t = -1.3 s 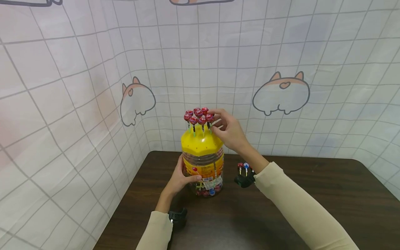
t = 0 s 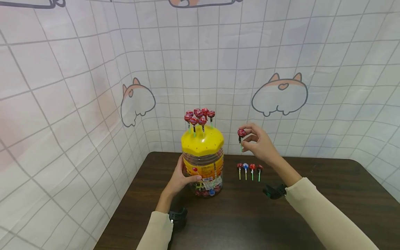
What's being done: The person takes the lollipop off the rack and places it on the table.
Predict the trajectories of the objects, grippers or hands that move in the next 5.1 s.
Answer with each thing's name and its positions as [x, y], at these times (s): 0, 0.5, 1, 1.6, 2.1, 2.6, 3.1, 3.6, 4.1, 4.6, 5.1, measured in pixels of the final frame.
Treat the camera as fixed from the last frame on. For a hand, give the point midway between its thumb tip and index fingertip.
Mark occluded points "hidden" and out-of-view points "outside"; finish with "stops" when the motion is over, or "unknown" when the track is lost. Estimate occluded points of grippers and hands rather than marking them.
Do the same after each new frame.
red lollipop with green stick: [241, 135] [254, 144] [263, 154] [267, 166] [267, 168] stops
right hand: [238, 135] [250, 144] [259, 154] [262, 164] [263, 166] [263, 167] [263, 168] [263, 168] [264, 165] [253, 145] [220, 128]

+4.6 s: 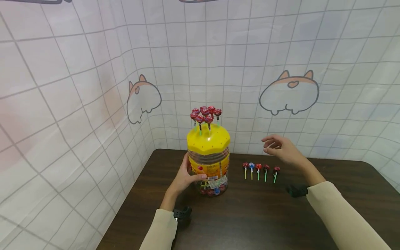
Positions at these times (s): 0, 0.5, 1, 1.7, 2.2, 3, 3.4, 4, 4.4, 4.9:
red lollipop with yellow stick: [209, 121] [209, 121] [209, 121] [213, 113] [228, 122] [257, 143] [265, 153] [278, 162] [283, 167] [285, 169]
right hand: [260, 145] [227, 127] [210, 121] [212, 113] [226, 122] [253, 142] [262, 151] [273, 160] [277, 165] [279, 166]

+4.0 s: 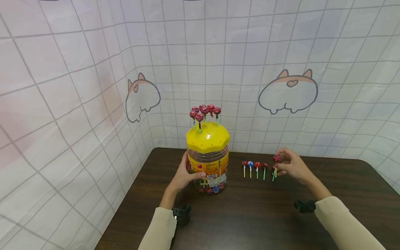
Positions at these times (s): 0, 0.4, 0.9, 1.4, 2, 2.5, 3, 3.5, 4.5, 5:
red lollipop with yellow stick: [276, 160] [282, 166] [284, 168] [282, 168] [278, 170] stops
right hand: [272, 158] [276, 164] [278, 165] [276, 166] [274, 166] [272, 166] [273, 164] [261, 139] [218, 115] [215, 113]

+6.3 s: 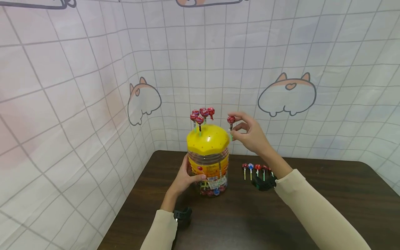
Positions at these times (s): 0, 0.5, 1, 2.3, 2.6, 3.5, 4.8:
red lollipop with green stick: [231, 122] [239, 134] [243, 146] [245, 176] [243, 179] [246, 182] [245, 185]
right hand: [227, 124] [235, 135] [240, 146] [242, 176] [241, 178] [242, 180] [244, 183]

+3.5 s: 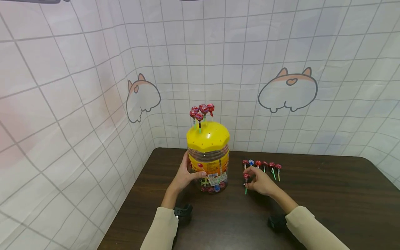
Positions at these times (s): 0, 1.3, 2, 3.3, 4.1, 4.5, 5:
red lollipop with green stick: [199, 119] [199, 119] [199, 119] [199, 114] [230, 134] [242, 148] [250, 156]
right hand: [242, 177] [244, 180] [239, 148] [200, 116] [228, 134] [240, 148] [248, 156]

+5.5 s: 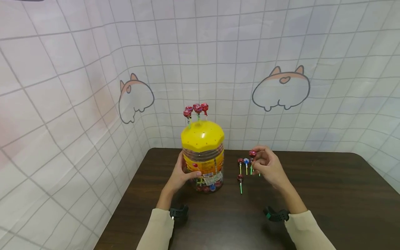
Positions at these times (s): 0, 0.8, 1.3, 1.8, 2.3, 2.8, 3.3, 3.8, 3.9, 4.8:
red lollipop with green stick: [252, 156] [252, 165] [249, 172] [248, 176] [248, 178] [246, 180] [246, 180] [246, 180] [246, 180] hidden
right hand: [250, 155] [249, 164] [246, 170] [245, 173] [245, 175] [246, 177] [245, 177] [245, 169] [244, 165] [203, 115]

